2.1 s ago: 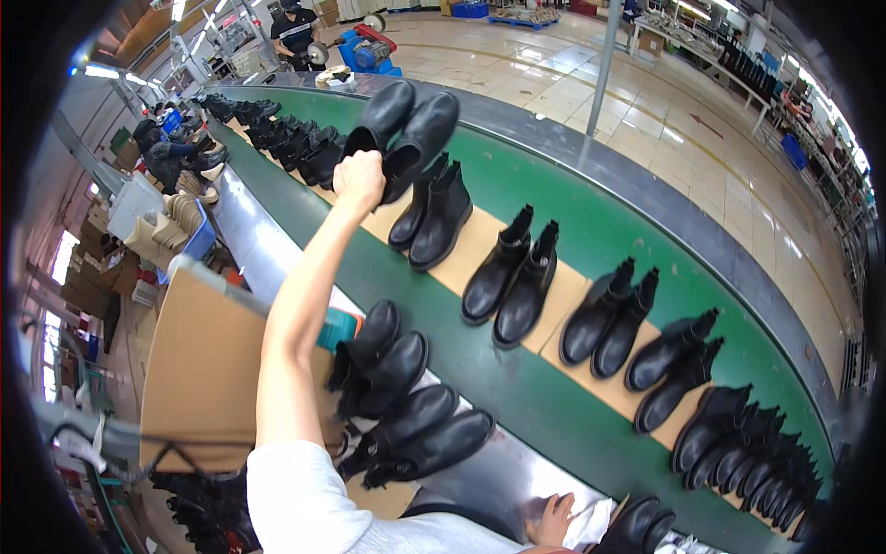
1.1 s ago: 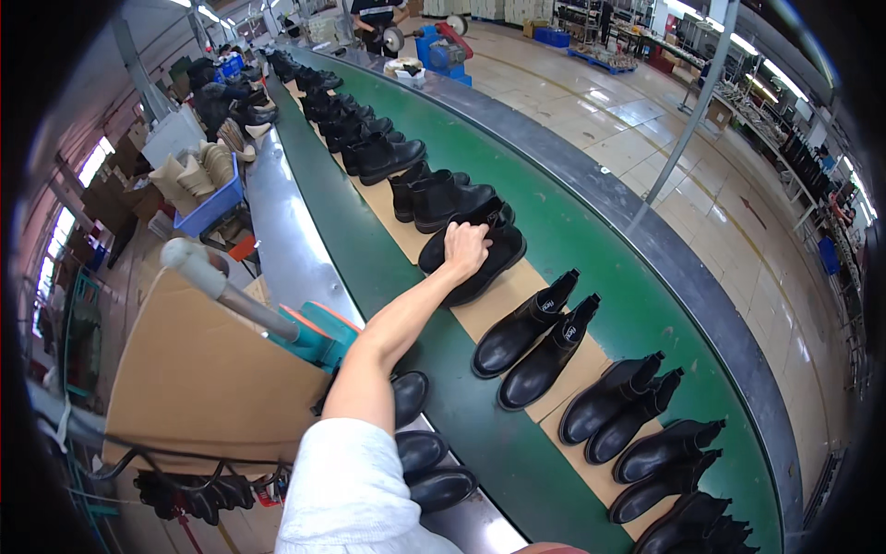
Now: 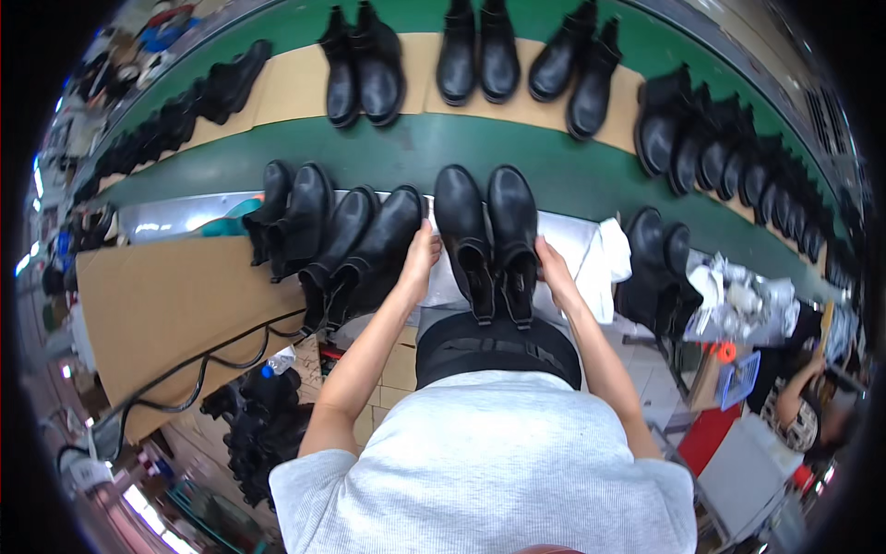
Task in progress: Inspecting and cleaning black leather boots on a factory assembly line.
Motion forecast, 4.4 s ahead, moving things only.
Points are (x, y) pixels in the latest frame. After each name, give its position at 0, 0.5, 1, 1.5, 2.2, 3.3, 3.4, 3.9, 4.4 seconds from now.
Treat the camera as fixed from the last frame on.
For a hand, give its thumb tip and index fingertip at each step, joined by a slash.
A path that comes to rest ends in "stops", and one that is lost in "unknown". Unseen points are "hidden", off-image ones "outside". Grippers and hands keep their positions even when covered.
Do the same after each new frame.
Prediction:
black leather ankle boot: (464, 235) (521, 238) (482, 168) (458, 220) (488, 224) (496, 180) (496, 198) (492, 216) (517, 194)
black leather ankle boot: (514, 235) (527, 180) (509, 218) (560, 225) (566, 218) (549, 197) (542, 236) (529, 248) (529, 248)
large white cloth: (605, 266) (605, 266) (605, 266) (605, 266) (605, 266) (605, 266) (605, 266) (592, 280) (650, 382)
left hand: (430, 227)/(440, 232) (419, 198)/(471, 212) (452, 210)/(482, 212) (440, 232)/(477, 224) (452, 227)/(453, 192) (452, 194)/(488, 200) (445, 209)/(483, 214) (468, 254)/(444, 207) (484, 197)/(458, 169)
right hand: (539, 237)/(526, 245) (563, 233)/(530, 245) (579, 213)/(551, 215) (581, 220)/(552, 220) (589, 213)/(598, 204) (581, 217)/(555, 213) (567, 244)/(550, 239) (614, 243)/(619, 244) (673, 387)/(675, 375)

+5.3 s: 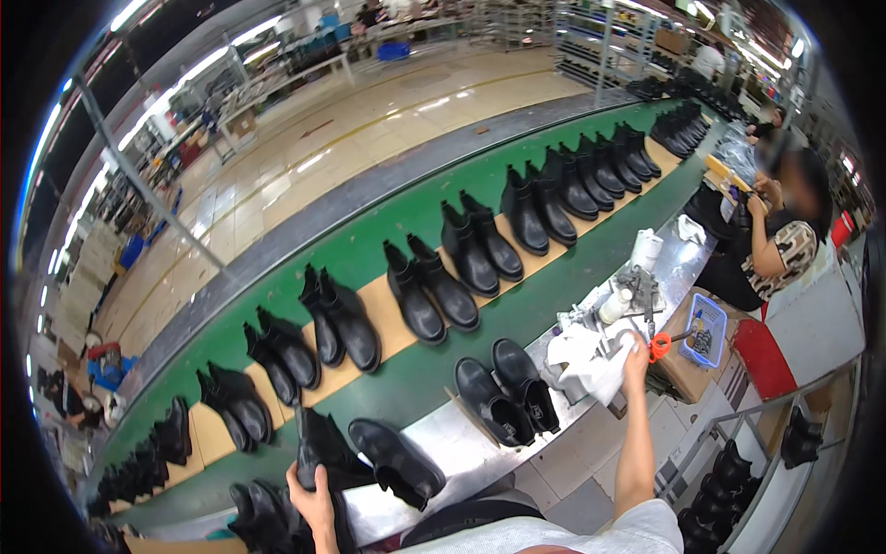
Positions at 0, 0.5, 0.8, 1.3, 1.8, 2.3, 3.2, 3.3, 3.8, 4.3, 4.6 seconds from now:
black leather ankle boot: (325, 450) (325, 442) (333, 449) (336, 445) (341, 447) stops
large white cloth: (595, 363) (391, 484) (363, 477) (367, 464) (376, 468) (386, 462) (395, 462) (397, 460) (400, 461) (406, 455) (404, 455)
left hand: (321, 467)/(300, 462) (355, 467)/(310, 453) (366, 471)/(319, 456) (369, 473)/(324, 455) (374, 475)/(328, 454) unknown
right hand: (633, 354)/(632, 340) (396, 450)/(361, 425) (350, 453)/(334, 437) (354, 452)/(341, 436) (360, 454)/(347, 438) (364, 455)/(348, 439) (365, 454)/(351, 436) stops

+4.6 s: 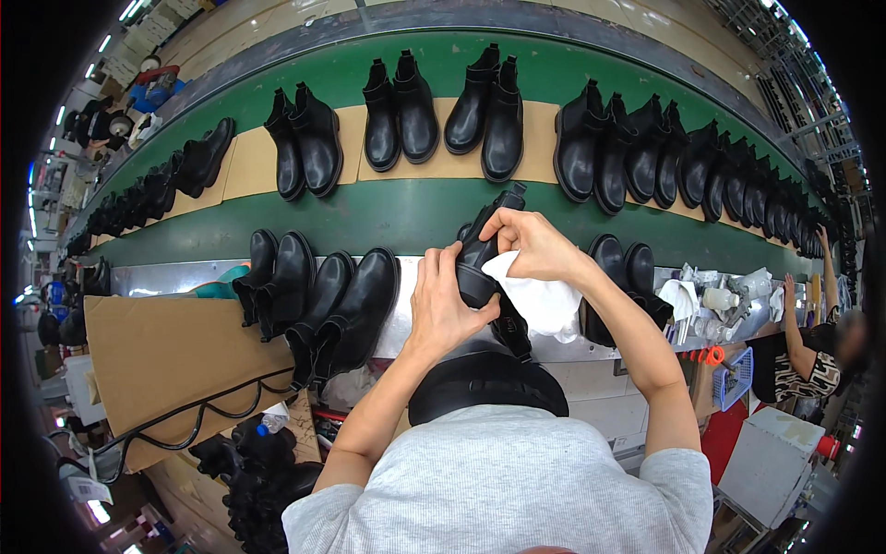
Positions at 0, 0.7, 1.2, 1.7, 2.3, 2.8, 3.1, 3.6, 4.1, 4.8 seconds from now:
black leather ankle boot: (479, 254) (477, 248) (471, 246) (464, 244) (464, 245) (474, 254) (474, 259) (472, 258) (416, 261) (420, 299)
black leather ankle boot: (511, 331) (511, 331) (511, 331) (511, 331) (511, 331) (511, 331) (511, 331) (511, 331) (511, 331) (492, 292)
large white cloth: (540, 301) (503, 293) (554, 317) stops
small white cloth: (678, 298) (678, 298) (677, 295) (686, 306) (669, 324) (692, 305) (509, 316) (521, 310) (668, 290) (669, 312)
right hand: (503, 271)/(493, 243) (511, 251)/(502, 230) (683, 285)/(693, 269) (704, 300)/(707, 294) (680, 323)/(700, 305) (695, 265)/(690, 254) (479, 289)/(490, 266) (482, 285)/(495, 268) (689, 273)/(689, 256) (468, 274)/(497, 226)

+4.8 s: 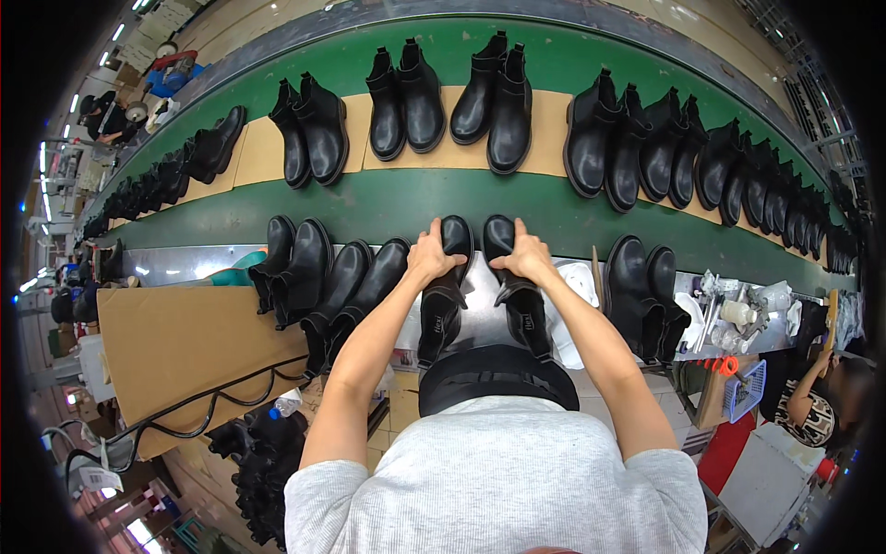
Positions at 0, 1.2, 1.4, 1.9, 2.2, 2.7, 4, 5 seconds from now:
black leather ankle boot: (444, 291) (440, 315) (463, 282) (475, 260) (457, 269) stops
black leather ankle boot: (518, 288) (501, 301) (513, 268) (526, 247) (482, 273) (483, 298) stops
thin wooden stick: (597, 277) (597, 277) (597, 277) (597, 277) (597, 277) (597, 246) (497, 319) (499, 326)
left hand: (466, 264)/(431, 218) (429, 265)/(456, 264) (436, 243)/(455, 243) (441, 219)/(448, 220) (484, 276)/(473, 257) (492, 272)/(489, 277) (489, 256)/(497, 267) (489, 257)/(496, 271)
right hand: (494, 268)/(525, 220) (560, 286)/(538, 276) (538, 280)/(535, 249) (553, 263)/(543, 243) (522, 286)/(512, 280) (598, 256)/(602, 251) (507, 324)/(518, 331) (508, 325)/(525, 334)

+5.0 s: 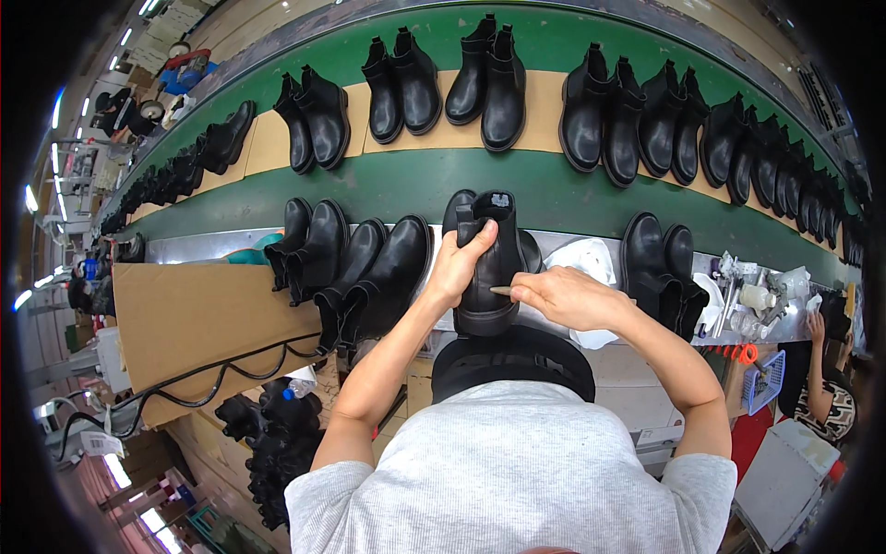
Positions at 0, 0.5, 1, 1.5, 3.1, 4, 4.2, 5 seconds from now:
black leather ankle boot: (458, 215) (458, 215) (453, 251) (444, 239) (268, 99) (238, 132) stops
black leather ankle boot: (489, 266) (513, 249) (513, 247) (503, 242) (309, 110) (255, 129) stops
black leather ankle boot: (325, 119) (325, 119) (325, 119) (325, 119) (325, 119) (468, 252) (512, 252) (466, 223)
black leather ankle boot: (295, 125) (295, 125) (295, 125) (295, 125) (295, 125) (517, 253) (540, 209) (524, 230)
thin wooden stick: (505, 291) (557, 272) (592, 248) (614, 233) (604, 230) stops
left hand: (494, 221)/(503, 237) (530, 273)/(518, 277) (492, 299)/(475, 290) (481, 257)/(476, 244) (286, 120)/(285, 115) (424, 244)/(446, 263) (430, 229)/(467, 250) (443, 210)/(483, 200)
right hand: (514, 289)/(533, 301) (562, 266)/(555, 285) (530, 229)/(538, 221) (603, 263)/(616, 235) (596, 283)/(584, 254) (533, 241)/(535, 249) (564, 252)/(548, 261) (556, 216)/(560, 217)

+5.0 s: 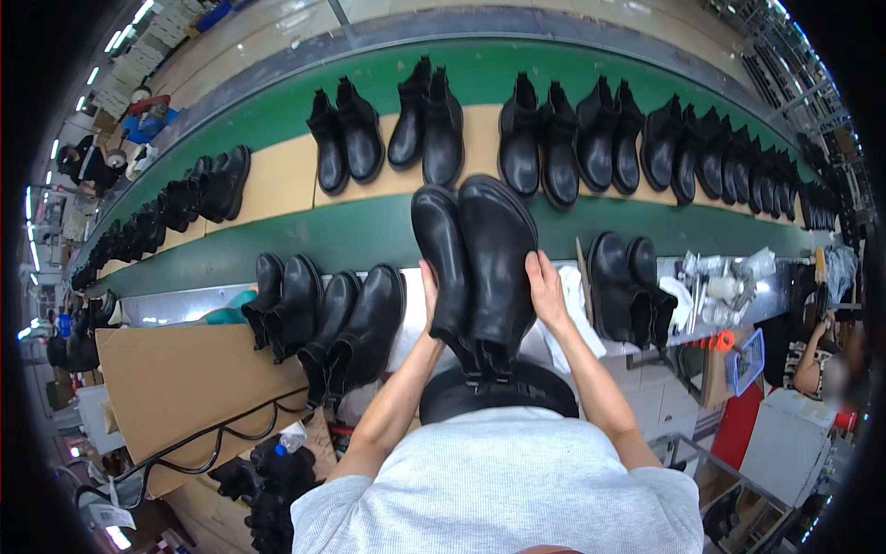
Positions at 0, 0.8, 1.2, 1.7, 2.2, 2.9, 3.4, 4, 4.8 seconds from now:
black leather ankle boot: (443, 270) (438, 296) (447, 286) (452, 259) (450, 205) (446, 298) (432, 312) (430, 324) (443, 216)
black leather ankle boot: (498, 270) (541, 282) (535, 275) (523, 257) (501, 200) (500, 288) (534, 299) (527, 311) (534, 204)
left hand: (424, 260)/(460, 247) (456, 296)/(470, 288) (428, 271)/(447, 266) (422, 247)/(442, 247) (416, 233)/(436, 241) (468, 280)/(414, 246) (430, 257)/(445, 251) (404, 299)/(428, 294) (422, 227)/(400, 237)
right hand: (533, 256)/(533, 254) (555, 261)/(529, 270) (568, 256)/(547, 267) (545, 239)/(521, 241) (534, 211)/(513, 230) (472, 265)/(508, 246) (525, 249)/(502, 260) (559, 279)/(528, 287) (564, 222)/(561, 214)

